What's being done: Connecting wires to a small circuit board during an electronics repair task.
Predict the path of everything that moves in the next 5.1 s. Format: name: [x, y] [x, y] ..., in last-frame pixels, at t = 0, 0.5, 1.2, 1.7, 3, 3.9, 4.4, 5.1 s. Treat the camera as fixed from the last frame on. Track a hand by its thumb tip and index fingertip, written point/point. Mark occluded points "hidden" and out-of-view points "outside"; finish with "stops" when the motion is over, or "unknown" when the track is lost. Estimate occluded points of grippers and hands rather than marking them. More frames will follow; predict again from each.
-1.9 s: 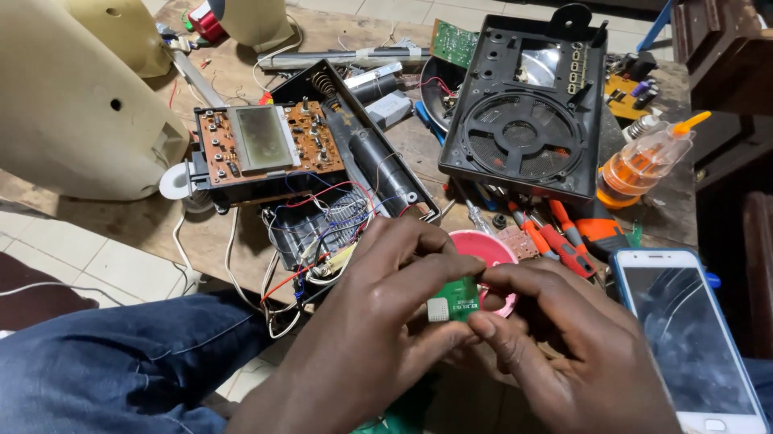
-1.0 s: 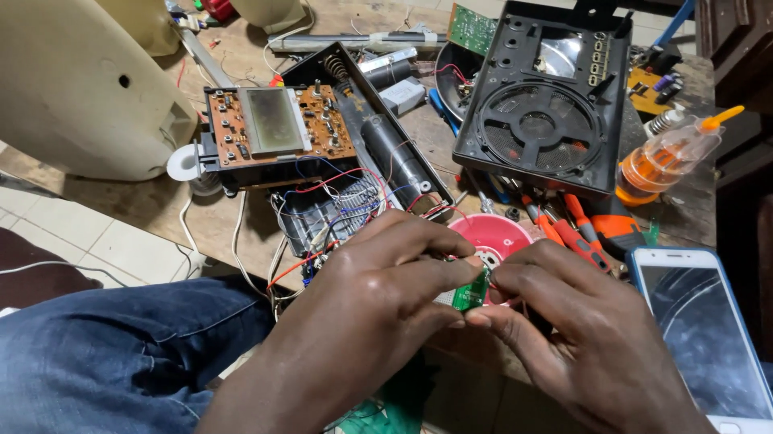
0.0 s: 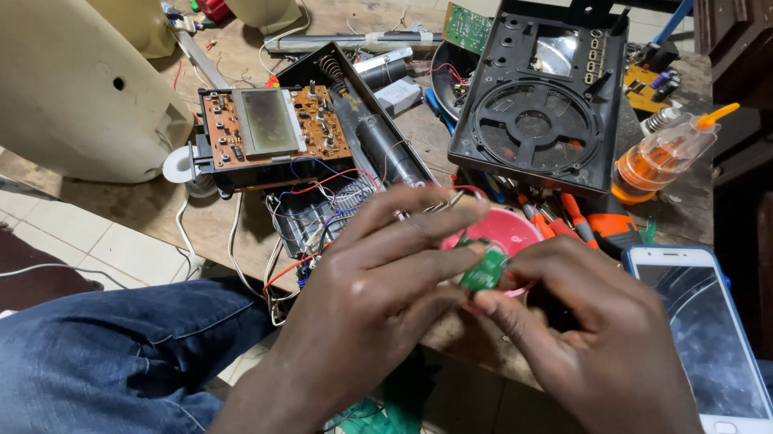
small green circuit board with wires: [483, 266] [473, 249] [466, 261] [471, 257] [471, 252] [458, 257] [473, 255] [472, 261]
left hand: [474, 286]/[479, 253] [478, 273]/[453, 240] [461, 271]/[452, 249] [470, 272]/[463, 246] [470, 263]/[465, 245] [462, 252]/[449, 242] [457, 261]/[455, 249] [465, 262]/[464, 242]
right hand: [484, 300]/[507, 284] [501, 285]/[492, 282] [480, 295]/[494, 300] [489, 292]/[503, 312] [485, 283]/[498, 307] [492, 274]/[496, 263] [497, 272]/[503, 266] [493, 279]/[500, 271]

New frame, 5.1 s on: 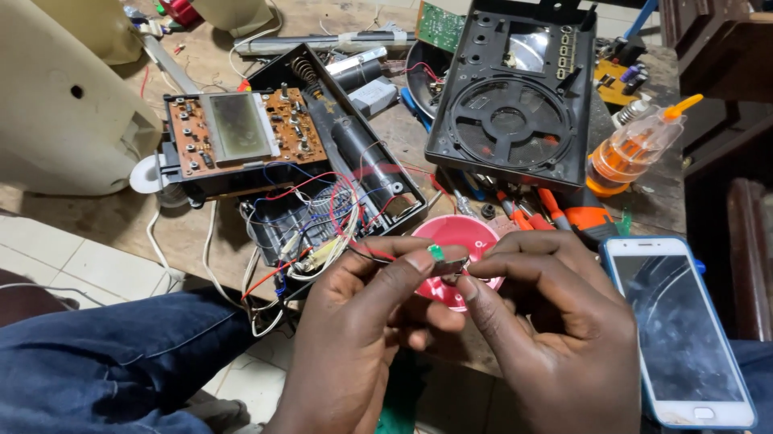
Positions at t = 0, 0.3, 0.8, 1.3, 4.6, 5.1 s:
small green circuit board with wires: [447, 260] [450, 262] [449, 278] [434, 278] [442, 264] [432, 277]
pink round speaker housing: [457, 263] [457, 263] [457, 263] [457, 263] [462, 270] [451, 284]
left hand: [439, 262]/[440, 242] [436, 268]/[435, 253] [437, 264]/[435, 247] [422, 280]/[433, 260] [434, 275]/[437, 251] [423, 283]/[426, 261]
right hand: [468, 278]/[475, 270] [474, 278]/[480, 276] [458, 300]/[459, 292] [444, 307]/[448, 294] unknown

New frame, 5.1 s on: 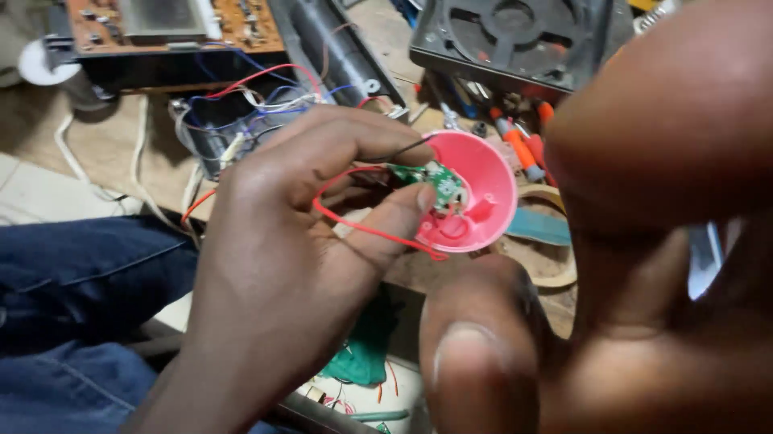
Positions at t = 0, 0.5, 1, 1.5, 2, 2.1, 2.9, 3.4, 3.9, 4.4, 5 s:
small green circuit board with wires: [432, 184] [433, 182] [445, 167] [474, 167] [488, 159] [479, 162] [504, 187] [468, 194] [482, 193] [489, 191] [475, 183]
pink round speaker housing: [458, 194] [456, 194] [463, 180] [490, 180] [485, 180] [479, 180] [506, 201] [497, 192] stops
left hand: [420, 193]/[426, 163] [418, 193]/[430, 157] [449, 171]/[419, 165] [454, 174]/[459, 160] [445, 169]/[450, 134] [451, 173]/[455, 143] [467, 193]/[494, 151] [466, 205]/[490, 149] [485, 183]/[469, 185] [500, 195]/[477, 210] [460, 194]/[459, 199]

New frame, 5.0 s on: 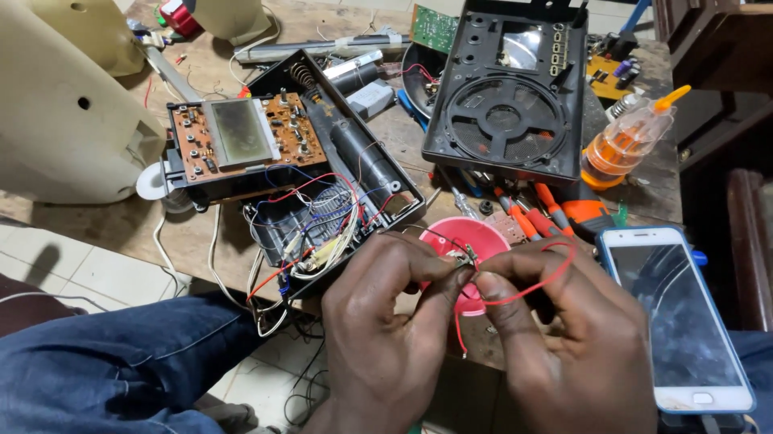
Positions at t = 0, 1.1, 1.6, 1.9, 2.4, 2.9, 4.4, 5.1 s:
small green circuit board with wires: [463, 264] [424, 249] [412, 249] [427, 241] [426, 237] [426, 247] [420, 246] [435, 254]
pink round speaker housing: [465, 265] [451, 267] [442, 268] [454, 267] [452, 266] [454, 269] [457, 287] [460, 292]
clear-handled tester screwdriver: [465, 209] [481, 217] [571, 228] [591, 250] [560, 274] [514, 294] [511, 296] [508, 292]
left hand: [452, 274]/[450, 279] [433, 262]/[425, 213] [427, 268]/[413, 229] [431, 257]/[430, 210] [427, 254]/[424, 212] [414, 248]/[429, 210] [445, 254]/[438, 203] [455, 261]/[438, 213]
right hand: [487, 279]/[494, 274] [495, 249]/[498, 225] [656, 243]/[628, 210] [603, 254]/[639, 250] [576, 265]/[611, 287] [497, 307]/[528, 316] [484, 295]/[488, 274] [488, 285]/[494, 249]

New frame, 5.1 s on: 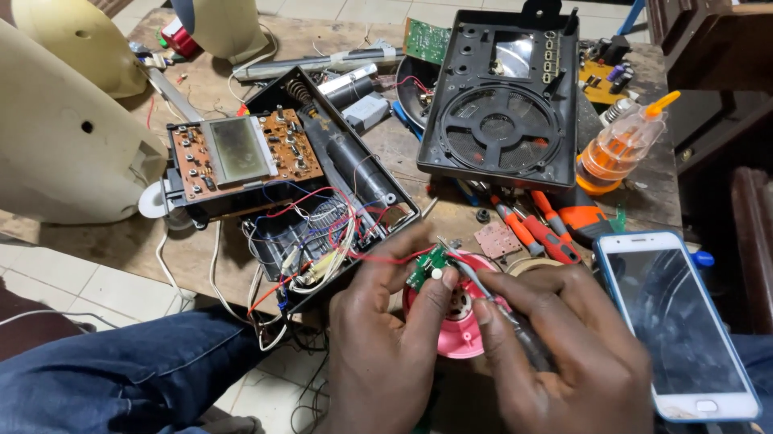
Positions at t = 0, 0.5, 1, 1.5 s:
small green circuit board with wires: [429, 268] [455, 290] [428, 262] [432, 263]
clear-handled tester screwdriver: [498, 306] [495, 294] [516, 297] hidden
left hand: [448, 274]/[431, 226] [457, 297]/[457, 267] [437, 272]/[439, 231] [439, 269]/[444, 233]
right hand: [481, 298]/[486, 262] [487, 286]/[485, 257] [495, 309]/[498, 254] [658, 280]/[721, 277]

